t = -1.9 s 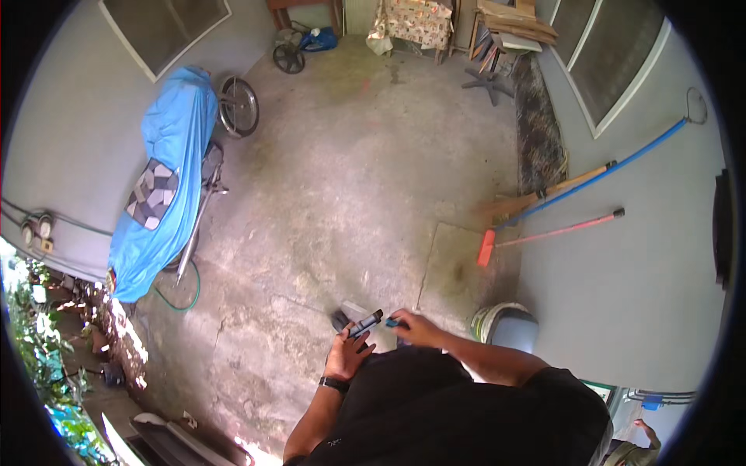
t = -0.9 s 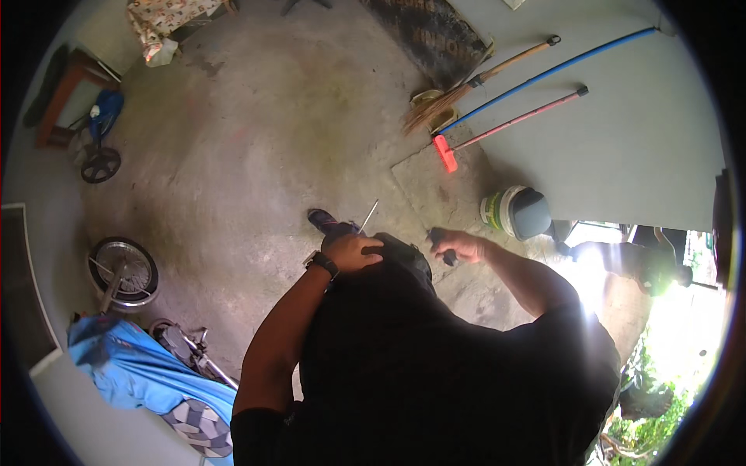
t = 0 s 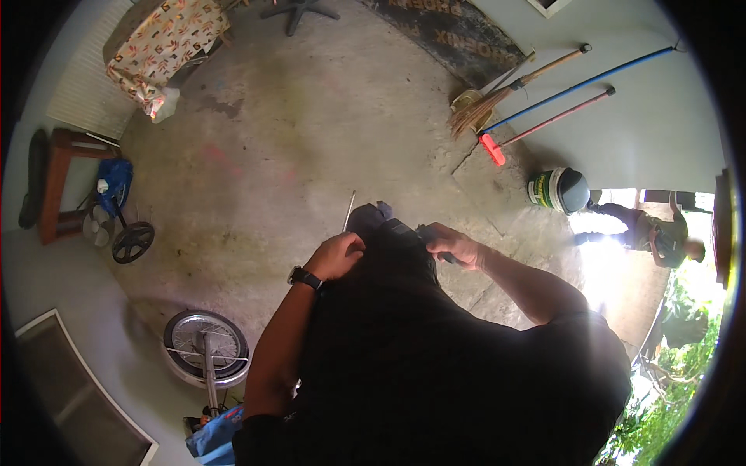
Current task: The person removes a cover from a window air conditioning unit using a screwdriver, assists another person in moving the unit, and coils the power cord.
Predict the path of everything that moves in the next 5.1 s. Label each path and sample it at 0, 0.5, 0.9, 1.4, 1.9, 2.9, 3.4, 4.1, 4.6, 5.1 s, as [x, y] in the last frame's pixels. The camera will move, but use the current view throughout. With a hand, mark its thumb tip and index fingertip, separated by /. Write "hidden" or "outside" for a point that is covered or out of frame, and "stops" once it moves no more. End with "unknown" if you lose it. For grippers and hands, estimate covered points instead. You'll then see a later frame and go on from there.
blue-handled screwdriver: [347, 224] [323, 162] [272, 144] [209, 149] [188, 140] [133, 114] [124, 112] [110, 100] [96, 97] [99, 78]
black smartphone: [435, 241] [341, 183] [274, 152] [209, 170] hidden hidden hidden hidden hidden hidden
leaf-patterned cover sheet: [166, 49] [166, 49] [166, 49] [166, 49] [166, 49] [166, 49] [166, 49] [166, 49] [166, 49] [171, 34]
left hand: [362, 251]/[360, 244] [337, 189]/[330, 185] [275, 172]/[271, 171] [207, 178]/[207, 174] [185, 164]/[188, 160] [126, 132]/[129, 130] [113, 127]/[122, 125] [97, 114]/[102, 114] [86, 108]/[90, 108] [102, 61]/[106, 70]
right hand: [431, 246]/[423, 239] [344, 202]/[338, 195] [277, 148]/[283, 165] [209, 198]/[209, 165] [190, 169]/[189, 163] [144, 127]/[149, 131] [119, 126]/[123, 130] [101, 127]/[103, 130] [91, 139]/[92, 142] [112, 79]/[118, 80]

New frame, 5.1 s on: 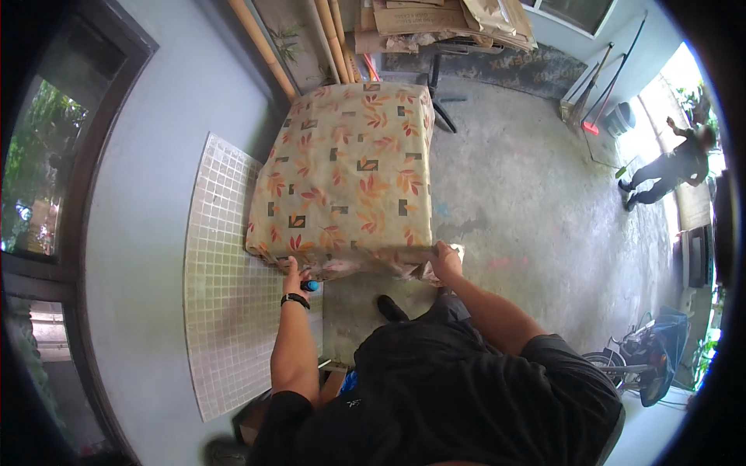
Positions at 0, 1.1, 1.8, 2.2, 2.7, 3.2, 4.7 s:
blue-handled screwdriver: [308, 284] [378, 212] [439, 267] [412, 365] [417, 337] [519, 158] outside
leaf-patterned cover sheet: [347, 175] [340, 183] [395, 157] [424, 67] [479, 60] [517, 106] outside
left hand: [291, 255]/[302, 266] [338, 173]/[343, 177] [442, 203]/[435, 197] [393, 338]/[387, 336] [405, 304]/[396, 302] [529, 130]/[492, 107] outside
right hand: [424, 255]/[435, 250] [429, 249]/[441, 234] [514, 94]/[510, 99] outside [603, 0]/outside [585, 52]/[573, 48] outside

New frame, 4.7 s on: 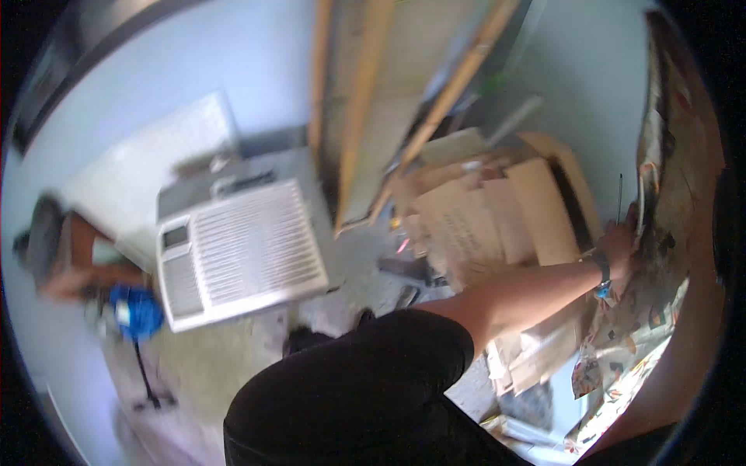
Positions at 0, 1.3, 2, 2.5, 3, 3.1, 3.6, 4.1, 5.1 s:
blue-handled screwdriver: [614, 239] [262, 419] [282, 390] [301, 442] [293, 440] [288, 439] [300, 432] [293, 432] [186, 421]
leaf-patterned cover sheet: [641, 291] [571, 206] [523, 173] stops
flat black plastic piece: [245, 183] [245, 183] [245, 183] [245, 183] [245, 183] [245, 183] [239, 189] [245, 191] [223, 205]
left hand: [636, 268]/[623, 214] [248, 394]/[246, 392] [256, 365]/[255, 362] [282, 430]/[259, 422] [288, 431]/[282, 426] [284, 431]/[279, 427] [306, 431]/[301, 428] [295, 427]/[289, 423] [189, 420]/[186, 413]
right hand: [645, 115]/[642, 111] [504, 144]/[510, 130] [400, 190]/[395, 180] [345, 262]/[347, 244] [283, 240]/[282, 223] [273, 221]/[271, 203] [241, 188]/[243, 170] [244, 195]/[243, 182] [228, 209]/[234, 196]

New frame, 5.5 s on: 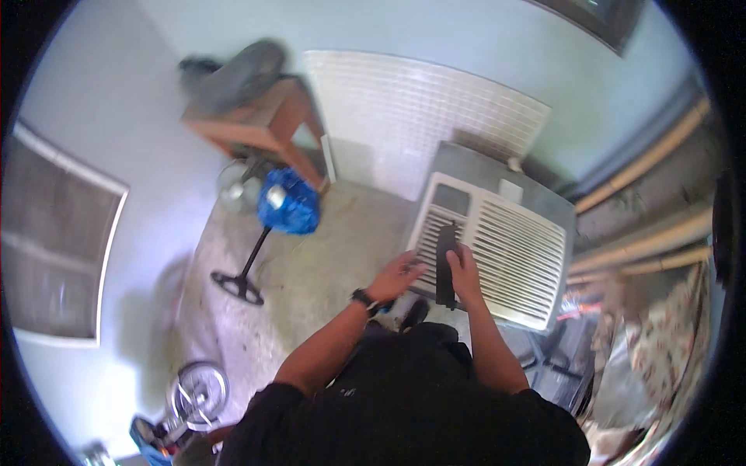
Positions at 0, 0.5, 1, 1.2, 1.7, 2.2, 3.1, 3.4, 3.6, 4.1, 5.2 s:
blue-handled screwdriver: [387, 303] [386, 261] [282, 168] [275, 137] [273, 119] [265, 115] [266, 123] [311, 200] [340, 210] [351, 203] [324, 226]
white air conditioner front grille: [490, 250] [490, 250] [490, 250] [490, 250] [490, 250] [483, 253] [480, 269] [484, 287] [501, 324] [447, 427] [447, 427]
flat black plastic piece: [445, 266] [401, 251] [289, 168] [283, 136] [277, 119] stops
left hand: [417, 267]/[415, 256] [400, 242]/[402, 243] [299, 180]/[299, 178] [275, 144]/[275, 139] [267, 122]/[270, 118] [264, 120]/[265, 109] [269, 131]/[265, 122] [317, 196]/[320, 195] [337, 211]/[341, 211] [354, 209]/[356, 210] [316, 225]/[316, 228]
right hand: [448, 252]/[452, 244] [400, 257]/[413, 228] [387, 245]/[400, 238] [378, 260]/[391, 258] [418, 298]/[434, 315] [432, 288]/[432, 294] [430, 301]/[432, 304] [428, 313]/[435, 322] [434, 336]/[441, 349] [377, 353]/[378, 356] [310, 336]/[304, 328]

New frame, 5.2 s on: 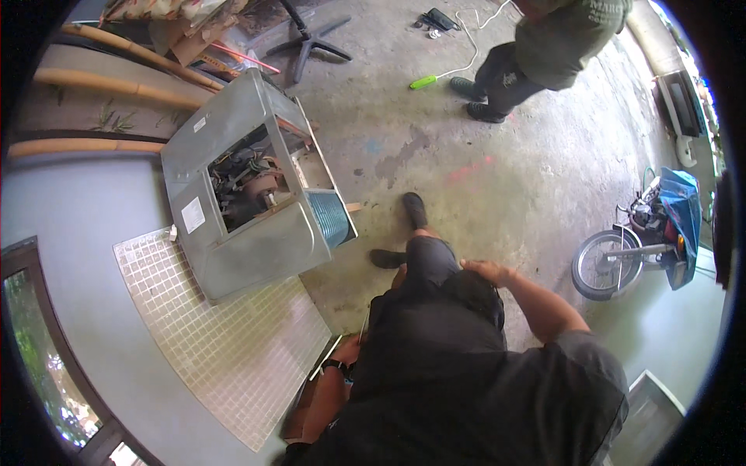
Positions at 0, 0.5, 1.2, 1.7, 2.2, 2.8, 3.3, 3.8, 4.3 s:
blue-handled screwdriver: [361, 334] [383, 308] [348, 278] [357, 233] [361, 239] [361, 251] [378, 253] [375, 245] [363, 261]
left hand: [367, 342]/[371, 338] [398, 309]/[400, 310] [328, 278]/[330, 276] [337, 248]/[336, 239] [342, 249]/[343, 240] [337, 249]/[343, 240] [357, 266]/[356, 258] [353, 262]/[349, 262] [344, 283]/[341, 276]
right hand: [465, 263]/[463, 271] [500, 256]/[501, 256] [339, 213]/[334, 211] [324, 209]/[321, 210] [331, 189]/[329, 189] [338, 125]/[338, 131] [306, 103]/[302, 111] [289, 114]/[286, 120] [305, 118]/[301, 120]

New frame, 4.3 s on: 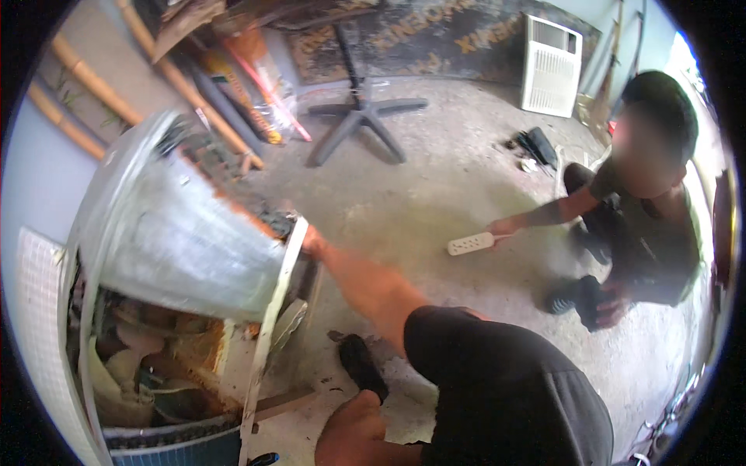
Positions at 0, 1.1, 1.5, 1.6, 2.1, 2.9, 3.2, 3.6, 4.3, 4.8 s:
blue-handled screwdriver: [262, 460] [242, 452] [239, 463] outside [237, 465] [283, 435] [279, 433] [277, 444] [274, 455] outside
gray window air conditioner: [181, 297] [181, 297] [181, 297] [181, 297] [181, 297] [181, 297] [181, 297] [181, 297] [188, 338] [166, 371]
low wooden stand: [291, 338] [291, 338] [291, 338] [291, 338] [291, 338] [291, 338] [344, 301] [345, 326] [370, 379] [332, 401]
left hand: outside/[220, 459] outside outside outside outside [242, 457]/[243, 431] [241, 456]/[245, 433] [231, 461]/[230, 439] outside/[234, 459] outside
right hand: [276, 226]/[274, 225] [313, 229]/[290, 246] [323, 247]/[304, 260] [336, 250]/[315, 262] [358, 259]/[341, 273] [317, 252]/[303, 271] [312, 256]/[304, 273] [317, 273]/[312, 289] [355, 352]/[342, 358] [341, 441]/[334, 443]

